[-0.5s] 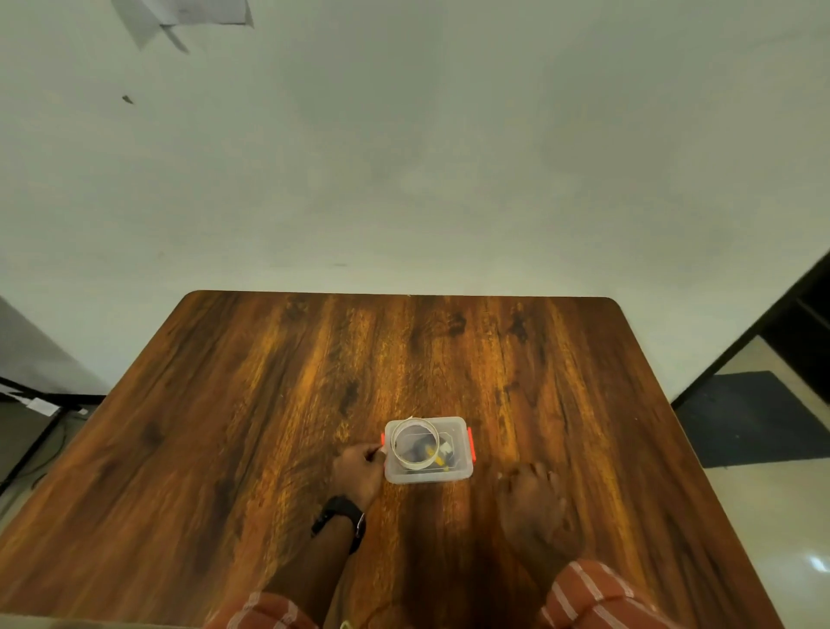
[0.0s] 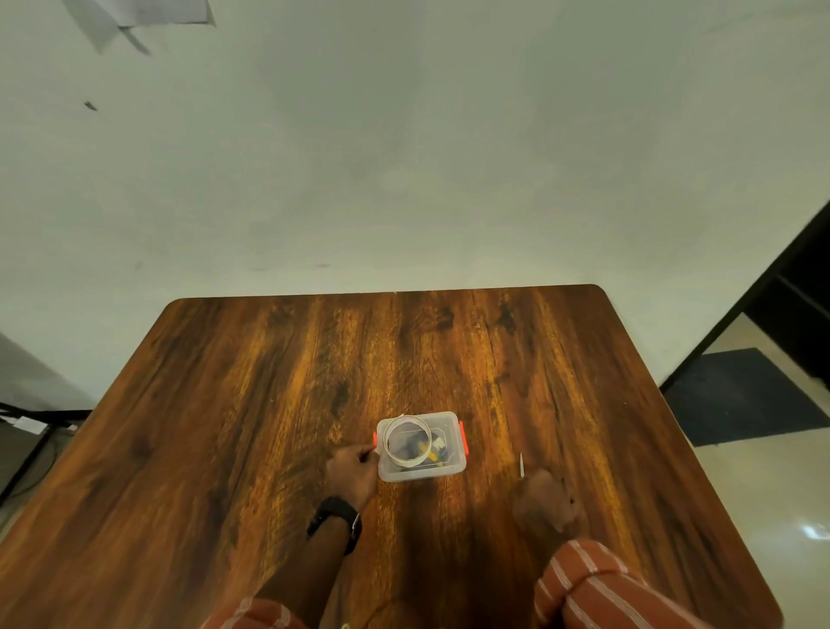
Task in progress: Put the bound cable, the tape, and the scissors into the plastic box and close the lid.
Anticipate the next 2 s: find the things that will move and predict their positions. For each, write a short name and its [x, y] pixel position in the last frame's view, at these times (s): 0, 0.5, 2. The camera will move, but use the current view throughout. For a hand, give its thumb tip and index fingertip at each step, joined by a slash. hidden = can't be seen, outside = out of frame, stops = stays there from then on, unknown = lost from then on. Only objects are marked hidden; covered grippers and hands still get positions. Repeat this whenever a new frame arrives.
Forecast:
small metal scissors: [521, 469] [525, 470] [446, 450]
right hand: [509, 477]/[516, 473] [515, 480]/[527, 478] [467, 434]/[464, 434]

